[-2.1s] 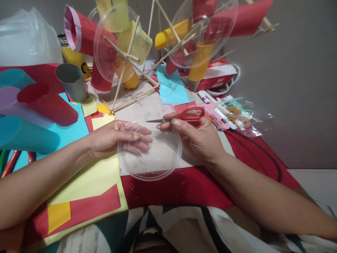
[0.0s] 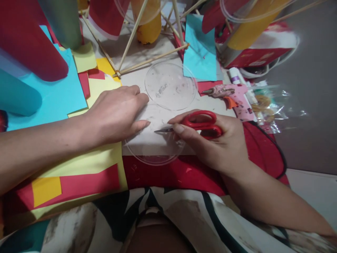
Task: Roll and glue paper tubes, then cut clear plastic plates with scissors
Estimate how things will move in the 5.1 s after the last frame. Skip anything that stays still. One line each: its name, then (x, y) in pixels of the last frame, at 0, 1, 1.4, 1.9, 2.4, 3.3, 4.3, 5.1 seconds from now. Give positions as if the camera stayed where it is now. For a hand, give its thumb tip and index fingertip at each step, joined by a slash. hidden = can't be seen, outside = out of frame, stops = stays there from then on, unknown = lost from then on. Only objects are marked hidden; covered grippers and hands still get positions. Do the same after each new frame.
red-handled scissors: (190, 126) (209, 86) (241, 79) (206, 117) (217, 106) (201, 121) (194, 112) (188, 115)
clear round plastic plate: (154, 136) (153, 136) (153, 136) (153, 136) (153, 136) (153, 136) (155, 126) (157, 130)
left hand: (148, 123)/(144, 110) (151, 120)/(151, 103) (150, 121)/(154, 103) (147, 110)/(149, 103) unknown
right hand: (174, 126)/(173, 129) (204, 80)/(200, 85) (215, 81)/(223, 76) (188, 119)/(185, 111) (204, 107)/(200, 110) (186, 122)/(183, 124) (169, 112)/(175, 122) (168, 115)/(168, 127)

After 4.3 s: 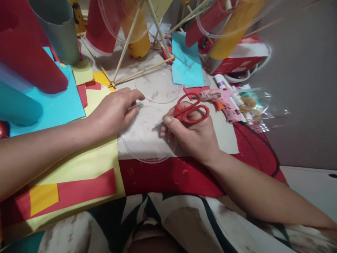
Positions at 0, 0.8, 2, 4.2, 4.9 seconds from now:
red-handled scissors: (182, 116) (177, 119) (166, 129) hidden hidden
clear round plastic plate: (150, 131) (152, 134) (149, 134) (152, 144) (152, 144)
left hand: (136, 109)/(144, 102) (146, 128)/(155, 128) (137, 113)/(154, 105) (198, 128)/(192, 122) (204, 121)/(191, 112)
right hand: (160, 117)/(165, 126) (159, 119)/(160, 130) (152, 133)/(152, 137) unknown

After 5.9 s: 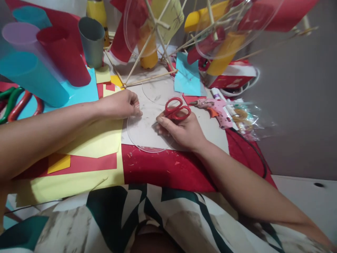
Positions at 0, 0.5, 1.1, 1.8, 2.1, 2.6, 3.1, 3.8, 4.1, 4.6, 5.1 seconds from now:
red-handled scissors: (172, 115) (179, 111) (180, 108) (185, 112) (201, 108) (191, 111) (197, 114) (188, 114) (186, 114) (182, 115) (181, 114)
clear round plastic plate: (150, 128) (155, 124) (151, 124) (150, 123) (150, 123) (152, 127) (155, 129) stops
left hand: (141, 116)/(137, 113) (149, 120)/(147, 113) (150, 120)/(149, 116) (150, 119)/(151, 115) (149, 119)/(151, 116) (155, 126)/(150, 106) (152, 128)/(151, 102) (155, 142)/(155, 141) (153, 150)/(154, 144) (154, 145)/(155, 144) (154, 146)/(155, 145)
right hand: (154, 118)/(158, 125) (162, 113)/(163, 119) (162, 109)/(165, 112) (177, 105)/(170, 111) (193, 96)/(190, 96) (214, 90)/(179, 98) (226, 85)/(189, 97) (183, 100)/(188, 101) (179, 102)/(183, 102) (176, 103)/(180, 104) (179, 100)/(182, 101)

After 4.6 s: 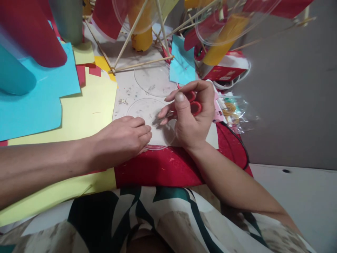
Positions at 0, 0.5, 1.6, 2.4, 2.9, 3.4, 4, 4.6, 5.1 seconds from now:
red-handled scissors: (182, 109) (178, 107) (178, 117) (168, 116) (176, 112) (165, 113) (181, 108) (185, 105) (178, 111)
clear round plastic plate: (151, 124) (151, 124) (150, 124) (151, 123) (149, 125) (143, 129) (154, 128) (152, 123) (147, 126)
left hand: (147, 143)/(148, 140) (147, 143)/(148, 142) (148, 144)/(149, 140) (148, 145)/(145, 142) (139, 110)/(138, 107) (121, 108)/(127, 108) (144, 121)/(141, 100) (155, 121)/(144, 102) (149, 119)/(143, 109)
right hand: (176, 94)/(180, 95) (177, 91)/(180, 92) (169, 105)/(164, 100) (154, 102)/(150, 103) (166, 98)/(163, 100) (155, 102)/(151, 105) (173, 92)/(163, 95) (178, 91)/(171, 89) (171, 100)/(162, 98)

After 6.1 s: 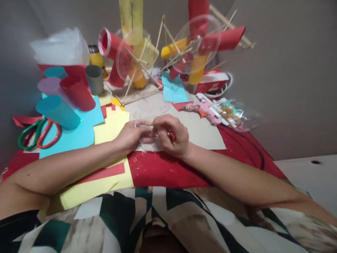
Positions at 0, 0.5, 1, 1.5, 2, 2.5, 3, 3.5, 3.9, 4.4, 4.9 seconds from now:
red-handled scissors: (169, 134) (176, 116) (173, 117) (167, 118) (169, 112) (172, 115) (180, 116) (176, 113) (179, 113) (182, 111) (177, 117)
clear round plastic plate: (153, 136) (155, 135) (153, 134) (153, 139) (153, 138) (153, 135) (152, 131) (154, 132) (155, 131) (158, 129) (157, 134)
left hand: (152, 131)/(153, 126) (151, 131)/(152, 127) (154, 128)/(152, 127) (151, 130)/(148, 126) (150, 129)/(146, 124) (149, 129)/(146, 123) (152, 126)/(151, 124) (153, 127)/(149, 123) (153, 129)/(151, 126) (158, 140)/(165, 135) (154, 146)/(160, 143)
right hand: (158, 129)/(154, 127) (170, 104)/(171, 104) (164, 111)/(163, 110) (159, 112)/(156, 110) (164, 103)/(159, 98) (158, 113)/(157, 121) (168, 120)/(164, 123) (166, 114)/(167, 113) (170, 115)/(171, 114) (170, 110)/(174, 112) (171, 112)/(167, 113)

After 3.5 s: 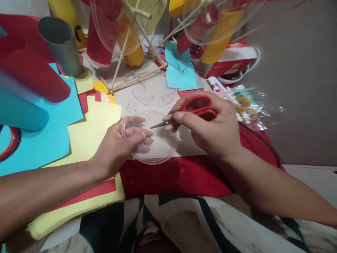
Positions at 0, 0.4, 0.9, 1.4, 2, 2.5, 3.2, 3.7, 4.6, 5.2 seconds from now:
red-handled scissors: (187, 113) (192, 114) (197, 110) (190, 121) (176, 125) (175, 126) (157, 127) (167, 124) (162, 122) (157, 126)
left hand: (150, 131)/(144, 123) (151, 134)/(147, 126) (158, 152)/(168, 145) (151, 154)/(158, 147) (151, 158)/(157, 152) (151, 157)/(157, 152) (148, 153)/(156, 151) (148, 155)/(143, 163) (132, 120)/(146, 112) (138, 123)/(147, 115)
right hand: (171, 113)/(173, 112) (177, 114)/(179, 115) (178, 108)/(184, 111) (182, 112)/(173, 113) (176, 111)/(170, 122) (172, 113)/(168, 123) (139, 123)/(149, 135) (152, 112)/(158, 126) (150, 114)/(155, 126) (144, 123)/(152, 131)

